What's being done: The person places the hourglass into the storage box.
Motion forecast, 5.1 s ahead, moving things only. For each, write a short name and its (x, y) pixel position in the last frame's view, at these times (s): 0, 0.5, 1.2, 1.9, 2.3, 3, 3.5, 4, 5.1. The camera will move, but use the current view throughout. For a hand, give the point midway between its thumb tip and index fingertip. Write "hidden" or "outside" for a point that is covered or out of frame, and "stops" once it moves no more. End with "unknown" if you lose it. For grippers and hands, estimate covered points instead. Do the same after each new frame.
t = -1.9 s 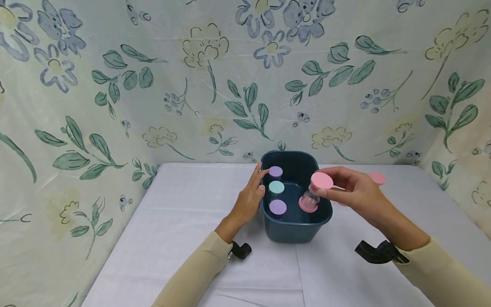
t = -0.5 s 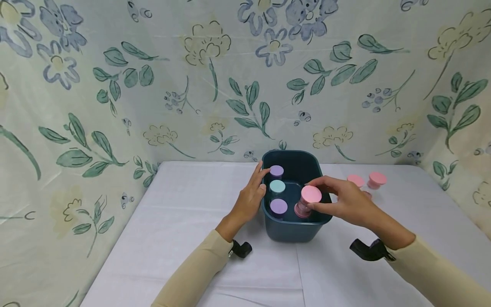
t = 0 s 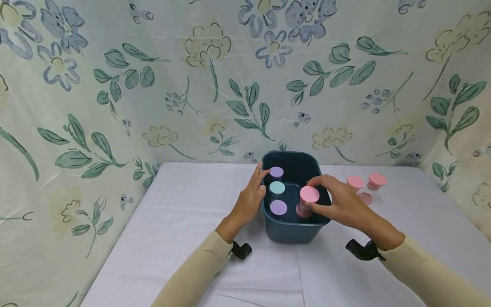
pink hourglass: (306, 202) (304, 202) (300, 204) (299, 210) stops
right hand: (311, 196) (308, 197) (305, 199) (304, 206) (304, 208) (304, 210) (304, 208) (303, 205) (310, 188)

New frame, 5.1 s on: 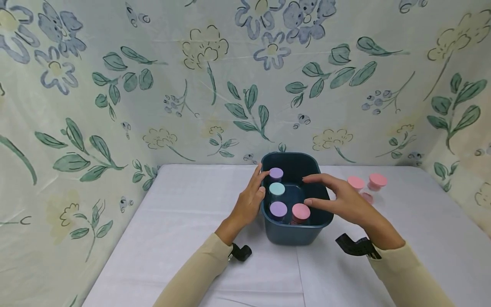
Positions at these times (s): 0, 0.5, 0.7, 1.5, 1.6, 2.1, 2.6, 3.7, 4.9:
right hand: (308, 192) (319, 186) (325, 184) (344, 176) (346, 175) (354, 173) (358, 174) (361, 178) (358, 181)

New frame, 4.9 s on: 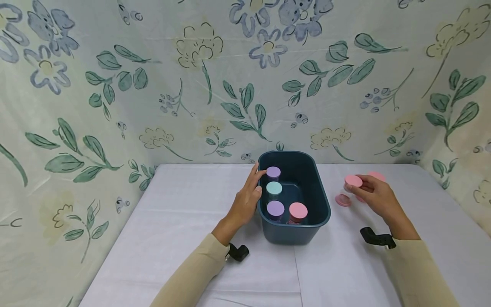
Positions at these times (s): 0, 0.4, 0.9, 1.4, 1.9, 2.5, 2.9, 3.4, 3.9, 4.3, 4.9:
pink hourglass: (348, 190) (348, 191) (347, 191) (349, 189) (348, 186) (348, 183) (347, 183) (346, 181) (345, 178) (344, 176) (340, 170)
right hand: (356, 182) (356, 183) (355, 182) (355, 178) (355, 175) (356, 171) (356, 172) (354, 171) (354, 166) (352, 165) (347, 158)

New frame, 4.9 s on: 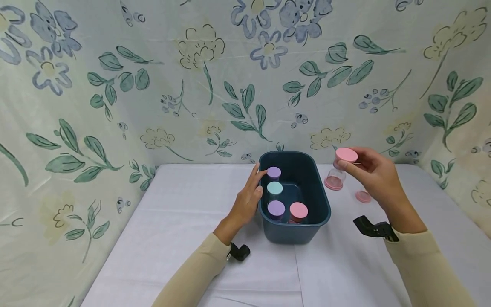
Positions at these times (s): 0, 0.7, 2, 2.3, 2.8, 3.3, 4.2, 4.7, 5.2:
pink hourglass: (340, 169) (321, 167) (302, 181) (301, 182) (300, 183) (297, 185) (294, 191) stops
right hand: (347, 158) (330, 156) (307, 171) (306, 174) (305, 175) (302, 178) (299, 187) stops

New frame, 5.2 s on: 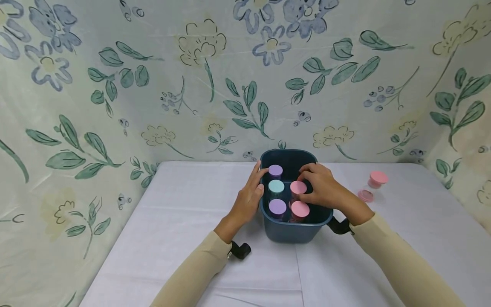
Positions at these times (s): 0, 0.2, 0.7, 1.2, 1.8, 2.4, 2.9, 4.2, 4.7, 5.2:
right hand: (302, 191) (303, 191) (301, 190) (301, 189) (303, 177) (315, 170) (328, 168) (370, 160) (381, 162) (385, 165)

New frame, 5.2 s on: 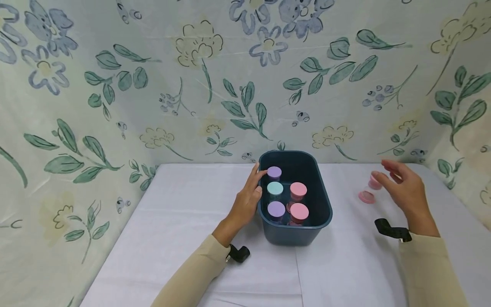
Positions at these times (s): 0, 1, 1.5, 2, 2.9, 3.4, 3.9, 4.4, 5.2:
pink hourglass: (373, 188) (373, 189) (373, 189) (373, 189) (370, 186) (366, 180) (361, 177) (355, 171) (350, 164)
right hand: (385, 166) (384, 175) (384, 179) (384, 180) (380, 174) (377, 169) (373, 166) (367, 160) (362, 153)

